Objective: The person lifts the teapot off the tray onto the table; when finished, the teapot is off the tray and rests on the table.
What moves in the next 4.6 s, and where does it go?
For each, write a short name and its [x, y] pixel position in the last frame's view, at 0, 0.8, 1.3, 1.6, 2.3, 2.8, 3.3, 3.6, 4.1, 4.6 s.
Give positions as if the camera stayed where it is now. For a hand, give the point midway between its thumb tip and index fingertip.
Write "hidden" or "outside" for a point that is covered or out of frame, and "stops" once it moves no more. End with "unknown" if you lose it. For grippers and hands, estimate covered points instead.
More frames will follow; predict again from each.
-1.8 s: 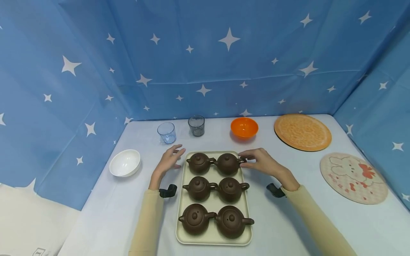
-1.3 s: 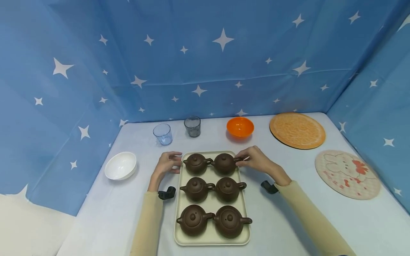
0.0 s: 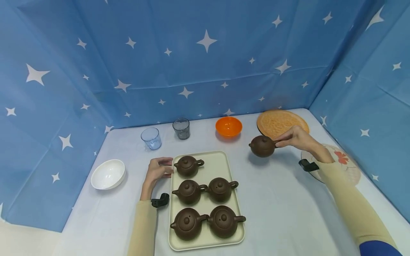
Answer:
brown clay teapot: [263, 146] [281, 149] stops
brown clay teapot: [187, 166] [187, 166] [187, 166] [187, 166] [187, 166] [188, 166] [188, 166] [188, 166] [201, 154] [235, 145]
right hand: [279, 144] [298, 147] [299, 145] [276, 134] [205, 157] [201, 163] [200, 165] [200, 164] [215, 151] [250, 142]

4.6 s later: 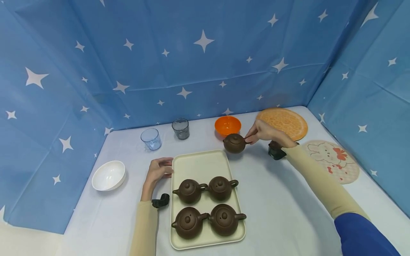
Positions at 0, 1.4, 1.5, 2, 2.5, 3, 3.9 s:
brown clay teapot: [220, 188] [220, 188] [220, 188] [220, 188] [220, 188] [220, 188] [227, 181]
right hand: [248, 141] [249, 142] [248, 139] [237, 157] [234, 179] [234, 186] [241, 178]

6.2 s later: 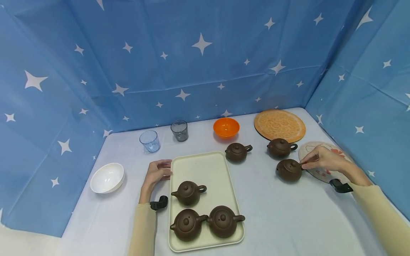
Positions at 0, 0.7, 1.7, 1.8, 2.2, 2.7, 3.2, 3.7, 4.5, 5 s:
brown clay teapot: [188, 193] [188, 193] [188, 193] [188, 193] [188, 193] [188, 193] [190, 194] [206, 184] [241, 171] [243, 173]
right hand: [306, 167] [270, 155] [204, 185] [203, 187] [201, 192] [201, 193] [202, 191] [220, 181] [255, 168] [257, 169]

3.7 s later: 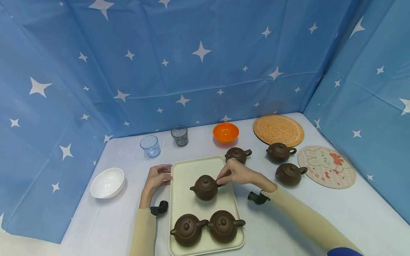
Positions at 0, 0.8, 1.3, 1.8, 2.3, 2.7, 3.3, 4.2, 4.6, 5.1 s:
brown clay teapot: [206, 188] [241, 175] stops
right hand: [220, 184] [255, 172] [257, 173] [257, 174] [257, 174] [257, 168] [252, 180] [241, 218] [241, 226] [242, 222]

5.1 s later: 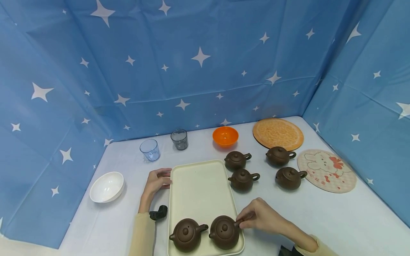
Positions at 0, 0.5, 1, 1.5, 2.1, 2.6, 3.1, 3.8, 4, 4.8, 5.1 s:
brown clay teapot: [225, 232] [226, 230] [246, 214] [284, 204] [303, 204] stops
right hand: [241, 227] [241, 224] [263, 208] [303, 199] [324, 200] [326, 200] [325, 201] [305, 182] [289, 180] [240, 199] [224, 211]

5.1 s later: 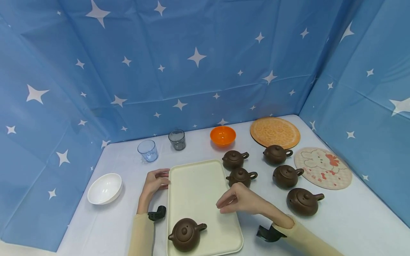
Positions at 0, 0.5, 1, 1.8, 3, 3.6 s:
brown clay teapot: [186, 235] [186, 235] [186, 234] [186, 235] [214, 215] [247, 209]
right hand: [222, 210] [205, 223] [202, 230] [200, 230] [230, 209] [263, 204]

